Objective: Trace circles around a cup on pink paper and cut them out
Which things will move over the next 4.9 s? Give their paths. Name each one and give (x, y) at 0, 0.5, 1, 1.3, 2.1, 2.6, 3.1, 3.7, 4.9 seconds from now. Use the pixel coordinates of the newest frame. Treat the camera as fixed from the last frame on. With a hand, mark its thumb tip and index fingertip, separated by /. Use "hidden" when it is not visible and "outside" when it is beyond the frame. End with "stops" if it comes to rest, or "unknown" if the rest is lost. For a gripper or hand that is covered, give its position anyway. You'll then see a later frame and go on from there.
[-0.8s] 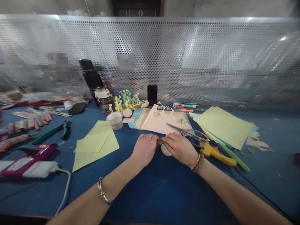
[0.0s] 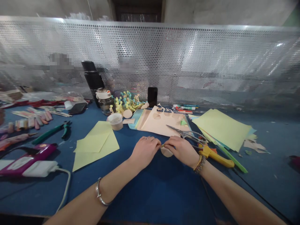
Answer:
thin yellow paper strip: (162, 146) (163, 146) (163, 145) (164, 145) (173, 137) (172, 138) (172, 138) (171, 137) (174, 133)
left hand: (160, 146)/(159, 147) (160, 147)/(159, 148) (160, 146)/(159, 148) (161, 145)/(160, 147) (172, 140)/(172, 144) (173, 141)/(172, 148) (164, 136)/(162, 147) (173, 140)/(173, 146) (165, 140)/(169, 137)
right hand: (165, 145)/(164, 148) (166, 145)/(164, 149) (165, 145)/(165, 149) (166, 145)/(166, 149) (173, 133)/(170, 136) (171, 135)/(169, 138) (172, 133)/(171, 139) (170, 136)/(170, 140) (175, 132)/(173, 133)

